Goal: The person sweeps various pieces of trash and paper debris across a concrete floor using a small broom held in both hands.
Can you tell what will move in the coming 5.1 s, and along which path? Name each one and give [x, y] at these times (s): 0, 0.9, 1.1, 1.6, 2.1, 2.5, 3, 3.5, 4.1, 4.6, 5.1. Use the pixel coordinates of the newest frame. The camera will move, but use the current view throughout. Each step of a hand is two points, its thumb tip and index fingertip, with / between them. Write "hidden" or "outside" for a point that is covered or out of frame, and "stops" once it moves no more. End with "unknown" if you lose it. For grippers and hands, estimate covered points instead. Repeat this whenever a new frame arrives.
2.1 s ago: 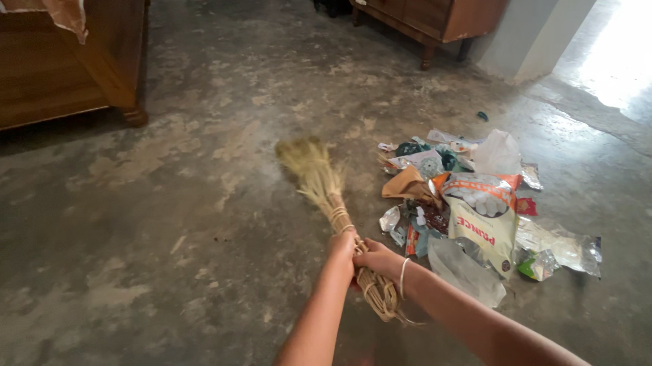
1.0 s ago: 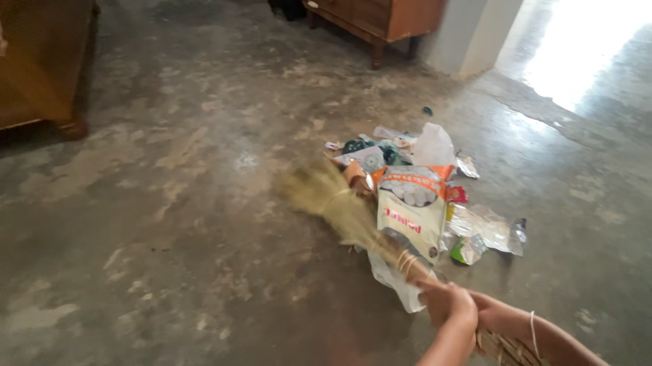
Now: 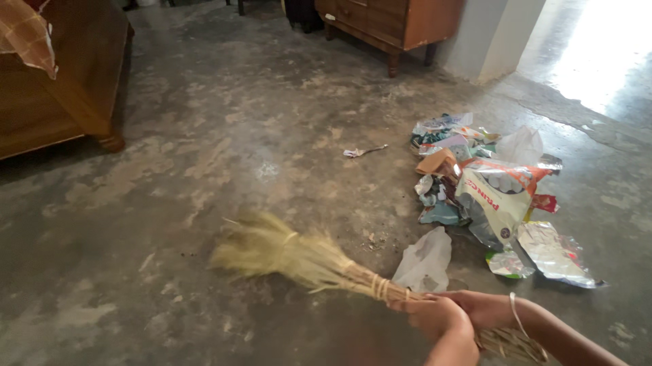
straw hand broom: [351, 278] [252, 232] [238, 232] [379, 204] [248, 199] [278, 188] [340, 207] [369, 236] [314, 266] [396, 272] [363, 340]
left hand: [443, 284]/[408, 281] [296, 248]/[290, 252] [273, 251]/[268, 251] [387, 228]/[375, 220] [269, 213]/[265, 211] [296, 209]/[287, 201] [341, 221]/[326, 212] [384, 268]/[367, 256] [366, 292]/[350, 293] [425, 316]/[392, 296] outside
right hand: [433, 320]/[412, 306] [292, 276]/[282, 261] [266, 265]/[259, 257] [387, 250]/[387, 240] [259, 226]/[257, 218] [288, 212]/[291, 206] [343, 232]/[342, 227] [393, 294]/[389, 285] [369, 319]/[356, 310] [417, 342]/[414, 327] outside

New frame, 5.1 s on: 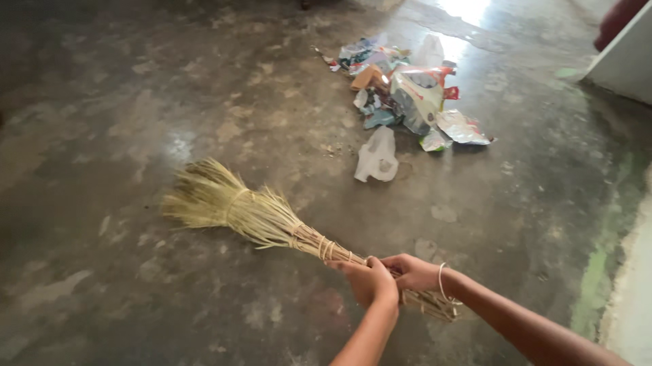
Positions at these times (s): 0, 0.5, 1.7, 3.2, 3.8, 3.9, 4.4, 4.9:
straw hand broom: [304, 239] [337, 207] [391, 220] [391, 272] [404, 198] [382, 223] [385, 190] [399, 251]
translucent plastic bag: [377, 156] [377, 156] [377, 156] [377, 156] [393, 146] [447, 120] stops
left hand: [371, 260]/[326, 265] [391, 238]/[342, 235] [254, 245]/[247, 250] [236, 266]/[241, 258] [254, 238]/[256, 230] [249, 238]/[254, 231] [262, 230]/[260, 219] [263, 232]/[265, 217]
right hand: [381, 288]/[367, 273] [404, 278]/[390, 261] [404, 232]/[410, 231] [411, 282]/[413, 280] [428, 218]/[426, 221] [411, 237]/[408, 234] [391, 198]/[399, 193] [427, 266]/[425, 243]

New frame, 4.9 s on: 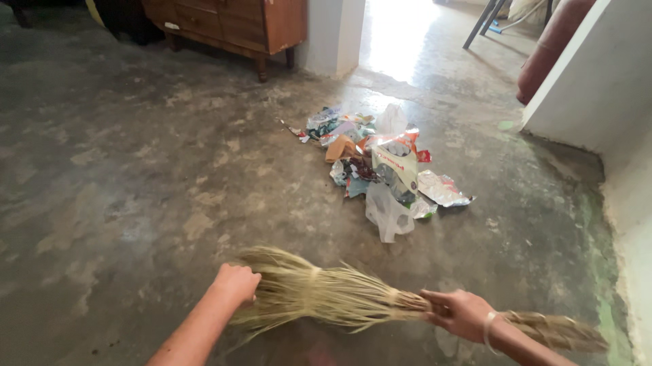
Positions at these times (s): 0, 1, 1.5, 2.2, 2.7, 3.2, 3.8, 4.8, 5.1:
straw hand broom: [397, 303] [408, 205] [393, 225] [447, 250] [462, 283] [462, 234] [419, 213] [340, 192] [340, 195]
left hand: [252, 301]/[252, 284] [249, 256]/[254, 245] [260, 265]/[263, 253] [270, 269]/[277, 256] [256, 251]/[264, 238] [270, 211]/[278, 200] [245, 250]/[248, 240] [185, 248]/[189, 237] [137, 235]/[143, 225]
right hand: [428, 317]/[421, 291] [425, 219]/[431, 207] [400, 238]/[407, 231] [459, 265]/[464, 257] [493, 293]/[489, 271] [483, 251]/[484, 227] [436, 232]/[443, 225] [343, 203]/[354, 201] [353, 212]/[358, 209]

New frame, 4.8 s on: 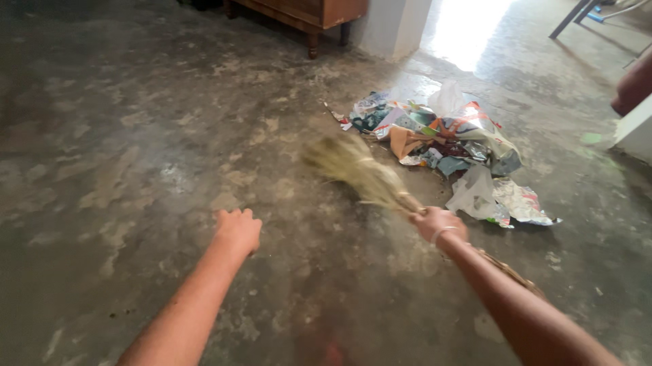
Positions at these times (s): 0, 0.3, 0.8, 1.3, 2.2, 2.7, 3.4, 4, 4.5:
straw hand broom: [405, 203] [406, 206] [446, 197] [444, 186] [474, 202] [331, 156] [358, 179] [333, 166] [339, 163]
dark green scrap: [368, 120] [368, 120] [368, 120] [390, 121] [416, 122] [376, 123] stops
left hand: [249, 244]/[252, 233] [208, 226]/[213, 216] [265, 199]/[270, 192] [291, 180]/[302, 171] [310, 181]/[321, 172] [237, 176]/[243, 164] [236, 181]/[239, 177] [246, 196]/[251, 190] [200, 192]/[206, 189]
right hand: [410, 216]/[420, 215] [419, 227]/[423, 224] [461, 211]/[464, 211] [469, 205]/[471, 201] [487, 216]/[486, 229] [338, 169]/[342, 178] [364, 196]/[368, 194] [347, 188]/[349, 181] [344, 176]/[352, 175]

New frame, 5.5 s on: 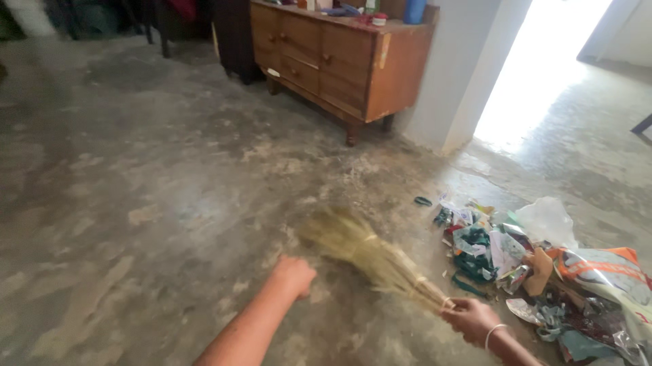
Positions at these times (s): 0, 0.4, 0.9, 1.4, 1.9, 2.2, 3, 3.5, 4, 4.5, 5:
straw hand broom: [413, 283] [451, 264] [401, 263] [470, 265] [503, 291] [498, 291] [591, 302] [548, 311] outside [634, 312] outside
cream and orange printed bag: [606, 280] [606, 280] [606, 280] [606, 280] [606, 280] [606, 280] [606, 280] [606, 280] [606, 280] outside outside
brown paper scrap: [538, 271] [538, 271] [538, 271] [538, 271] [538, 271] [538, 271] [538, 271] [538, 271] [538, 271] outside outside
dark green scrap: [474, 259] [474, 259] [474, 259] [474, 259] [474, 259] [474, 259] [474, 259] [474, 259] [474, 259] outside outside
left hand: [298, 292]/[302, 283] [350, 282]/[343, 266] [419, 274]/[404, 271] [486, 288]/[461, 267] [514, 293]/[484, 275] [532, 312]/[483, 292] [608, 329]/[573, 293] [597, 357]/[542, 320] outside [527, 290]/[498, 273] [537, 312]/[511, 294]
right hand: [443, 312]/[445, 308] [447, 281]/[448, 287] [409, 289]/[408, 271] [480, 301]/[478, 288] [500, 305]/[497, 295] [547, 355]/[533, 311] [599, 347]/[603, 331] outside/[606, 363] outside outside outside

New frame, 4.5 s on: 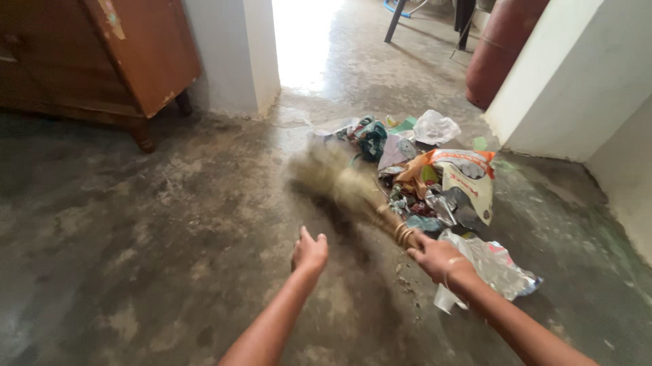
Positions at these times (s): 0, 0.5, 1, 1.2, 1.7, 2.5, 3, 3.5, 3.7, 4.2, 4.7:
straw hand broom: [387, 219] [408, 296] [466, 209] [500, 206] [633, 330] [546, 241] [550, 260] outside outside [448, 237] [462, 240]
cream and orange printed bag: [466, 183] [481, 169] [481, 169] [481, 169] [481, 169] [481, 169] [481, 169] [481, 169] [481, 169] [477, 149] [418, 110]
translucent plastic bag: [471, 269] [471, 269] [471, 269] [471, 269] [471, 269] [471, 269] [471, 269] [471, 269] [471, 269] [468, 208] [442, 165]
white plastic bag: [435, 127] [435, 127] [435, 127] [435, 127] [435, 127] [435, 127] [435, 127] [435, 127] [435, 127] [435, 127] [401, 54]
brown paper scrap: [413, 171] [440, 161] [440, 161] [440, 161] [440, 161] [440, 161] [440, 161] [440, 161] [440, 161] [440, 161] [399, 131]
dark green scrap: [367, 137] [393, 136] [393, 136] [393, 136] [393, 136] [393, 136] [393, 136] [393, 136] [393, 136] [393, 136] [373, 120]
left hand: [322, 235]/[300, 228] [335, 248]/[317, 240] [347, 232]/[327, 219] [366, 219]/[347, 205] [447, 209]/[428, 189] [411, 186]/[390, 167] [438, 198]/[422, 180] [470, 204]/[463, 195] [465, 207]/[461, 198] [431, 189]/[431, 181] [430, 178]/[429, 169]
right hand: [410, 244]/[417, 219] [470, 325]/[449, 293] [486, 234]/[495, 208] [522, 235]/[538, 213] [585, 330]/[590, 337] [523, 255]/[530, 254] [540, 272]/[541, 270] outside outside [426, 236]/[434, 242] [435, 252]/[455, 251]

